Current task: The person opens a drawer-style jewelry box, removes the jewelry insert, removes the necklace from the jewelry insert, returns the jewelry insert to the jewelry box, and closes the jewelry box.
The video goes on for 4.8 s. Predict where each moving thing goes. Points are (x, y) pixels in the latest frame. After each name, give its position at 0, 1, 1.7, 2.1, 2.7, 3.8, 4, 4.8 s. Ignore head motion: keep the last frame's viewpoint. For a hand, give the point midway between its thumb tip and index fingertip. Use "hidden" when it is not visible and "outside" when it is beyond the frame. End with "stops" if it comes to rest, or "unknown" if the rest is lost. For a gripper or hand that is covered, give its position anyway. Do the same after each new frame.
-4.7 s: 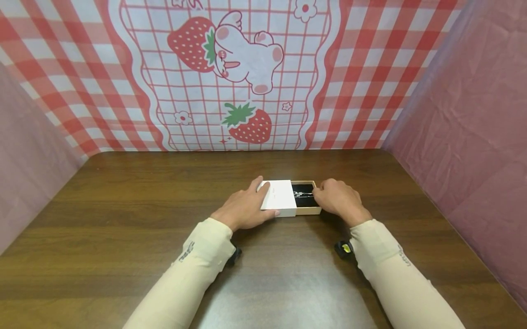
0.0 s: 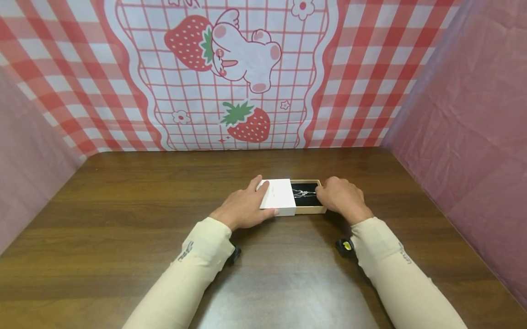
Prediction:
right hand: (326, 191) (327, 184) (326, 180) (323, 179) (320, 184) (311, 189) (310, 189) (308, 196)

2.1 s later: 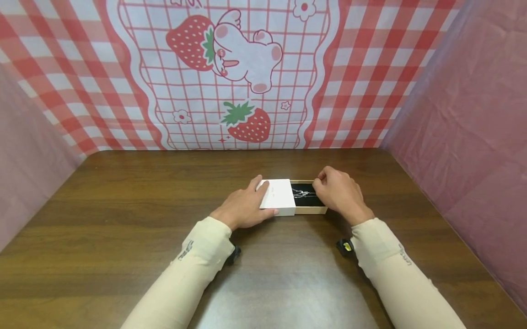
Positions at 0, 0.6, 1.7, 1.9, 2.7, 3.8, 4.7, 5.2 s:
right hand: (323, 180) (320, 184) (311, 189) (310, 189) (308, 196) (309, 199) stops

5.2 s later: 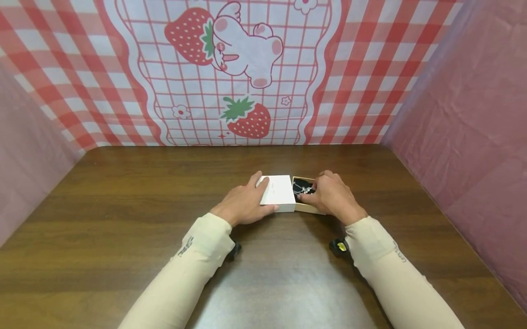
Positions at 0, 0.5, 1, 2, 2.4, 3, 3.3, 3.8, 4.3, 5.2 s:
black foam jewelry insert: (305, 188) (305, 188) (306, 187) (307, 178) (306, 178) (305, 177) (304, 177) (303, 175) (301, 173) (297, 172)
silver necklace: (305, 189) (307, 187) (309, 183) (311, 173) (310, 172) (310, 171) (309, 171) (308, 171) (307, 170) (302, 168)
right hand: (312, 196) (315, 193) (316, 187) (315, 177) (315, 176) (315, 176) (314, 176) (313, 175) (311, 172) (305, 170)

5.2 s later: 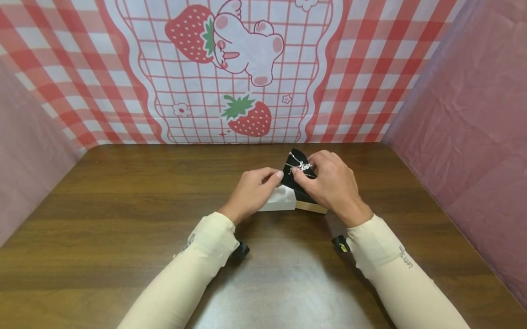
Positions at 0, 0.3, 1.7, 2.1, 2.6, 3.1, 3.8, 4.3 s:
black foam jewelry insert: (297, 170) (295, 171) (288, 175) (286, 173) (285, 172) (281, 170) stops
silver necklace: (303, 166) (301, 167) (288, 169) (286, 169) (286, 167) (282, 165) stops
left hand: (287, 173) (289, 174) (284, 173) (280, 172) (279, 171) (276, 170) stops

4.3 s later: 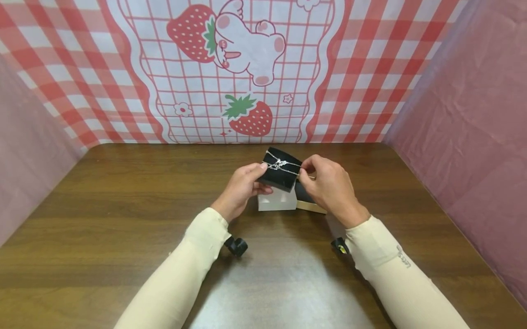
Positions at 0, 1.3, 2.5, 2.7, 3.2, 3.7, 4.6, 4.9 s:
black foam jewelry insert: (280, 169) (283, 170) (282, 182) (283, 185) (284, 190) (284, 193) (288, 205) (288, 203)
silver necklace: (281, 164) (287, 163) (294, 172) (296, 173) (299, 174) (298, 173) (304, 184) (303, 183)
left hand: (275, 170) (274, 171) (274, 178) (275, 180) (277, 187) (277, 188) (283, 196) (283, 196)
right hand: (307, 169) (314, 168) (317, 165) stops

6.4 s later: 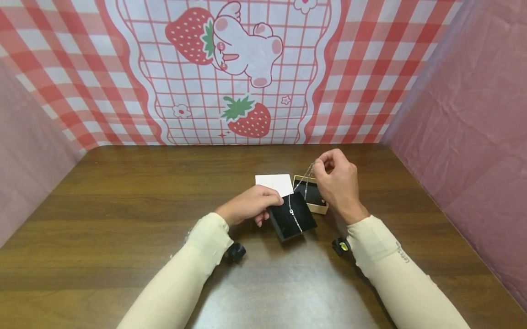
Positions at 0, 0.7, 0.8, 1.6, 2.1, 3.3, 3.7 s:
black foam jewelry insert: (291, 216) (293, 201) (294, 201) (288, 186) (282, 180) stops
silver necklace: (301, 186) (307, 181) (308, 181) (311, 174) (309, 174) (316, 174) (319, 173)
left hand: (285, 207) (285, 197) (284, 196) (280, 182) (275, 177) stops
right hand: (324, 161) (332, 155) (332, 155) (337, 150) (334, 151) (342, 146) (346, 144)

